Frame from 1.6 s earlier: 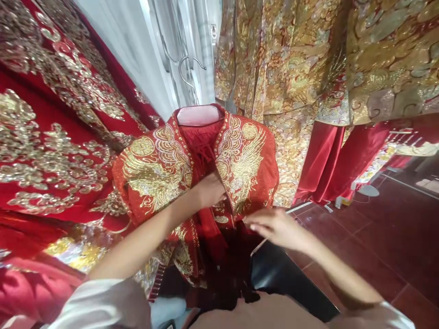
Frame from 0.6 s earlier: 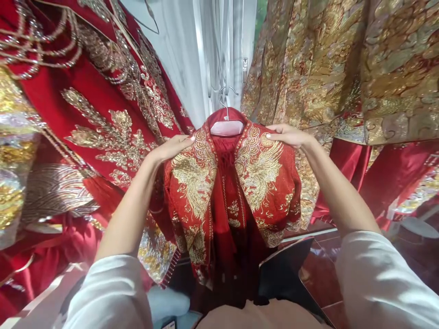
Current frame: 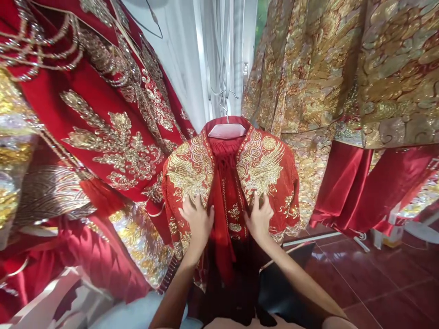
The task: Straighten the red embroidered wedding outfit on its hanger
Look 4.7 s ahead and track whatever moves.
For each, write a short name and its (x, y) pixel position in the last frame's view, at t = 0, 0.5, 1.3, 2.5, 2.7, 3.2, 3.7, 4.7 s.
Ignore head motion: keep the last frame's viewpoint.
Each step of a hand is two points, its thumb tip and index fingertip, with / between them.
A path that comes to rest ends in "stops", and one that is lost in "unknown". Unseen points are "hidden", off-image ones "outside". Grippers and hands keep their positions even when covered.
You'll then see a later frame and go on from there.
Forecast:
red jacket with gold phoenix embroidery: (230, 187) (227, 189) (225, 186) (226, 174) stops
left hand: (207, 204)/(194, 193) (193, 221)/(188, 235) (220, 243)/(219, 244) (236, 268)/(231, 267) (242, 264)/(236, 259) (237, 261)/(229, 251) (238, 261)/(230, 252) (234, 260)/(227, 255)
right hand: (253, 207)/(256, 192) (266, 219)/(263, 214) (243, 233)/(244, 222) (249, 267)/(251, 257) (247, 266)/(249, 252) (242, 262)/(245, 249) (241, 259)/(243, 252) (235, 269)/(236, 278)

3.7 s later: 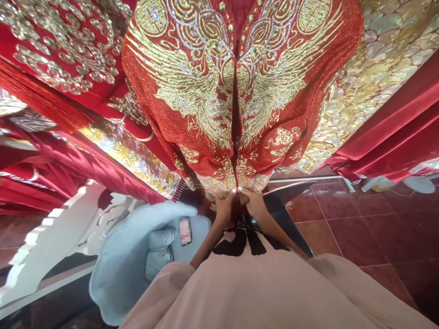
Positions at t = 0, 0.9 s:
right hand: (238, 188)/(242, 183) (232, 195)/(233, 200)

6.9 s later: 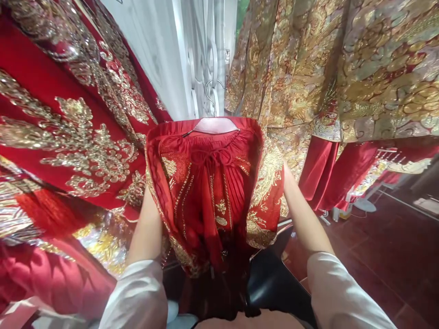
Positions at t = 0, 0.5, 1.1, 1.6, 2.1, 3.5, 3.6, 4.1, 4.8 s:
red jacket with gold phoenix embroidery: (264, 187) (266, 214) (286, 278) (276, 264) stops
red pleated embroidered skirt: (213, 196) (213, 196) (209, 199) (217, 199) (218, 193) (220, 185) (226, 183) (223, 190) (222, 198)
right hand: (275, 148)/(270, 159) (279, 192)/(284, 202) (295, 260)/(296, 268) (262, 211)/(259, 209) (220, 155)/(212, 152) (228, 224)/(236, 216) (236, 230)/(248, 224) (215, 199)/(213, 199) (217, 227)/(217, 235)

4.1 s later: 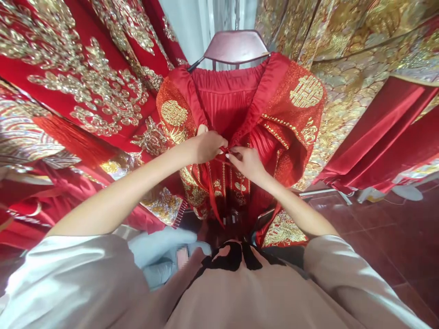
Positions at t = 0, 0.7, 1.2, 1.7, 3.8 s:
red pleated embroidered skirt: (239, 146) (237, 155) (233, 159) (222, 166) (218, 170)
left hand: (219, 150)/(220, 156) (202, 135)/(205, 142) (195, 113)/(189, 108) (126, 75)/(127, 68) (116, 19)/(122, 20)
right hand: (229, 154)/(226, 155) (229, 183)/(228, 190) (260, 108)/(260, 97) (313, 76)/(322, 63) (302, 98)/(298, 109)

